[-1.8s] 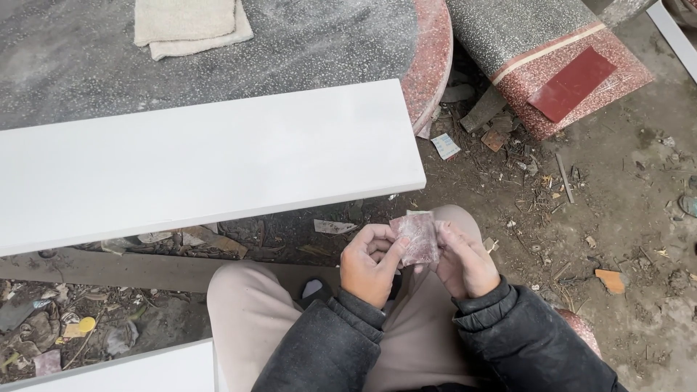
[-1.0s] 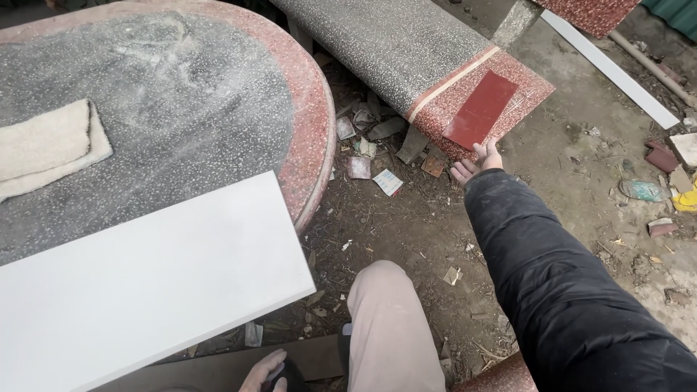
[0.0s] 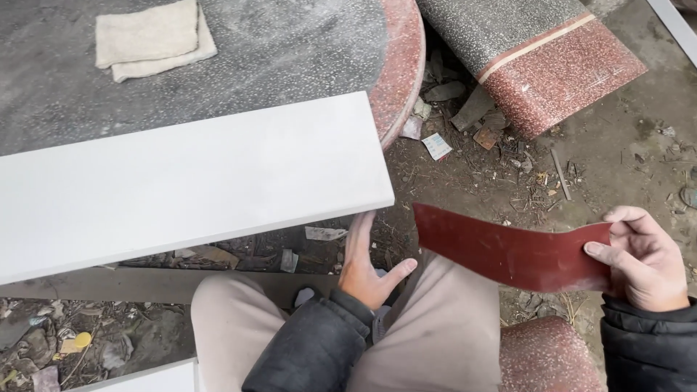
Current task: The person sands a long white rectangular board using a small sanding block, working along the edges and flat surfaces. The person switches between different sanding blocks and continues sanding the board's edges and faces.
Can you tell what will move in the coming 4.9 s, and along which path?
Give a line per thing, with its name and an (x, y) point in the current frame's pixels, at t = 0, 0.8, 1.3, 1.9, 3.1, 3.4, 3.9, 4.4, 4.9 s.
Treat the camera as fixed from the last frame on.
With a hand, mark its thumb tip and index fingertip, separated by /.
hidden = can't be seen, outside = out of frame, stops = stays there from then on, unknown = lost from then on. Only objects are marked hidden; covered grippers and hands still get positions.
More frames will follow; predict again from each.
long red sandpaper strip: (512, 253) (343, 313) (370, 314) (378, 307) (446, 248) (513, 128) (549, 89) (538, 92) (538, 92)
small red sandpaper piece: hidden hidden hidden hidden (260, 291) (323, 301) (363, 275) (406, 226) (376, 196)
left hand: (411, 261)/(373, 209) (344, 289)/(343, 289) (338, 289)/(332, 293) (350, 296)/(347, 291) (237, 258)/(242, 269) (306, 281)/(306, 278) (346, 272)/(350, 261) (379, 227)/(380, 213) (310, 207)/(334, 219)
right hand: (592, 247)/(607, 221) (355, 283)/(356, 283) (347, 287)/(347, 291) (339, 312)/(356, 314) (463, 204)/(465, 221) (565, 125)/(563, 135) (565, 95)/(552, 104) (426, 231)/(403, 218) (384, 225)/(374, 199)

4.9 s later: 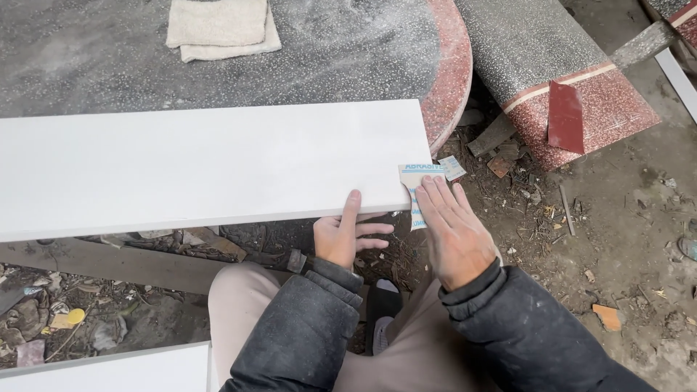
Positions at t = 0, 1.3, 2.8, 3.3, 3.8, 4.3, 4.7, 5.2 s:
long white board: (196, 169) (198, 172) (192, 163) (193, 168) (193, 168) (183, 171) (187, 167) (182, 167)
small red sandpaper piece: (420, 189) (434, 179) (431, 225) (423, 180) (421, 187) (407, 218) (414, 145) (419, 164)
left hand: (357, 193)/(373, 209) (354, 205)/(369, 220) (344, 222)/(352, 230) (345, 225)/(350, 231) (347, 225)/(353, 231) (347, 225)/(354, 231) (351, 222)/(360, 228) (352, 221)/(361, 230)
right hand: (425, 218)/(418, 193) (441, 200)/(419, 185) (448, 240)/(426, 238) (451, 197)/(415, 191) (437, 203)/(419, 204) (424, 243)/(399, 233) (430, 167)/(413, 153) (441, 185)/(421, 172)

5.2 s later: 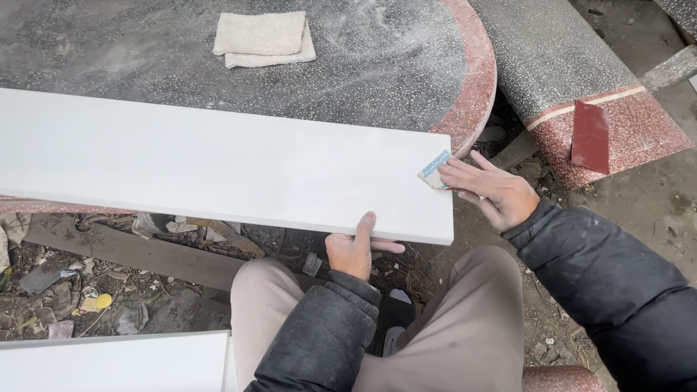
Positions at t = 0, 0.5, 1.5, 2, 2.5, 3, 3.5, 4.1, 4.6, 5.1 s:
long white board: (212, 163) (211, 161) (228, 156) (332, 167) (345, 164) (361, 158) (374, 151) stops
small red sandpaper piece: (438, 171) (504, 207) (483, 171) (617, 104) (433, 184) (535, 173) (519, 182) (539, 159) (518, 170) (557, 168)
left hand: (370, 222)/(377, 232) (376, 213)/(384, 217) (40, 197)/(42, 206) (214, 240)/(213, 257) (390, 110)/(357, 76) (397, 173)/(381, 108) (397, 183)/(375, 99) stops
right hand: (459, 193)/(440, 180) (520, 213)/(510, 204) (494, 174)/(486, 165) (636, 104)/(616, 95) (425, 207)/(421, 188) (512, 190)/(530, 166) (518, 193)/(527, 175) (519, 187)/(536, 162) (510, 182)/(510, 170) (539, 168)/(546, 155)

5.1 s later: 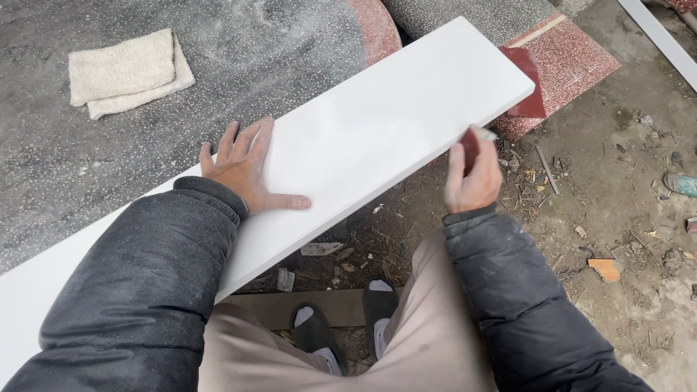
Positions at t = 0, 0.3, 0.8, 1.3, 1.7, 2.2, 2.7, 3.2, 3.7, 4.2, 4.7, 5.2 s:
long white board: (281, 177) (282, 177) (282, 176) (280, 176) (279, 176) (278, 177) (278, 177) (275, 181) (269, 182) (223, 209) (212, 215) (224, 206)
small red sandpaper piece: (475, 143) (468, 147) (475, 134) (479, 127) (436, 145) (480, 118) (425, 141) (443, 120) (555, 74) (537, 159) (463, 162) (417, 181)
left hand: (312, 205)/(271, 120) (311, 206)/(271, 122) (312, 206)/(270, 120) (311, 206)/(271, 121) (310, 206)/(270, 119) (312, 204)/(268, 121) (314, 201)/(268, 118) (315, 202)/(269, 120) (309, 204)/(277, 117) (386, 234)/(389, 227) (353, 183)/(369, 196) (354, 184)/(372, 199)
right hand: (459, 147)/(462, 132) (453, 152)/(458, 138) (459, 134)/(460, 140) (469, 125)/(465, 120) (430, 141)/(415, 155) (469, 120)/(462, 130) (414, 143)/(416, 144) (428, 126)/(431, 120) (556, 60)/(551, 63) (524, 150)/(515, 144) (449, 162)/(447, 165) (406, 180)/(400, 190)

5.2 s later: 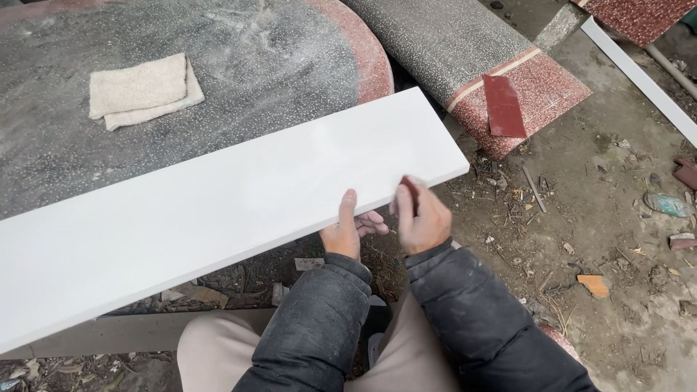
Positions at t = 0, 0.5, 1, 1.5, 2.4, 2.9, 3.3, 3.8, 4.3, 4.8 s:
small red sandpaper piece: (409, 189) (412, 194) (467, 174) (391, 193) (467, 157) (455, 156) (450, 153) (463, 153) (439, 162) (417, 174)
left hand: (352, 192)/(367, 207) (351, 195)/(369, 209) (349, 187)/(370, 218) (350, 186)/(367, 219) (351, 185)/(367, 223) (352, 185)/(364, 221) (353, 190)/(364, 211) (355, 186)/(366, 213) stops
right hand: (399, 188)/(394, 198) (402, 193)/(397, 206) (456, 169)/(450, 177) (382, 198)/(386, 199) (454, 151)/(449, 166) (443, 153)/(441, 168) (437, 153)/(439, 161) (452, 151)/(451, 157) (424, 162)/(429, 162) (403, 173)/(406, 177)

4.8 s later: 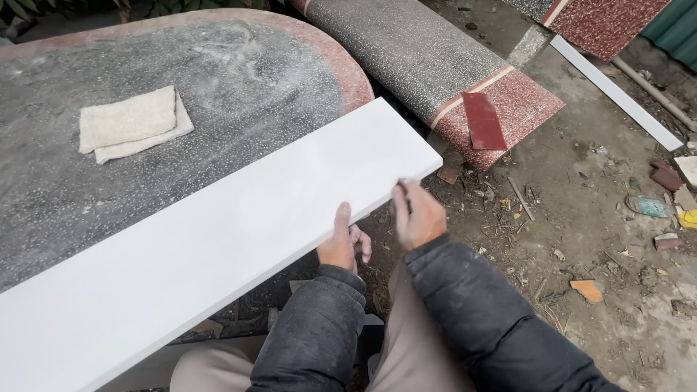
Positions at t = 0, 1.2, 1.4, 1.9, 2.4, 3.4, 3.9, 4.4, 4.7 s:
long white board: (223, 242) (187, 275) (192, 260) (280, 191) stops
small red sandpaper piece: (403, 191) (417, 169) (425, 127) (436, 107) (421, 124) (411, 116) (398, 137) (400, 131) (391, 136)
left hand: (346, 206)/(358, 236) outside outside (104, 353)/(110, 355) (105, 344)/(115, 343) (114, 345)/(123, 350) (114, 344)/(121, 350) (114, 346)/(112, 343) (126, 342)/(120, 351)
right hand: (389, 191)/(392, 194) (424, 153)/(419, 170) (434, 111)/(414, 109) (430, 103)/(426, 111) (415, 121)/(415, 124) (406, 113)/(408, 122) (389, 135)/(388, 143) (388, 130)/(385, 137) (383, 136)/(380, 148)

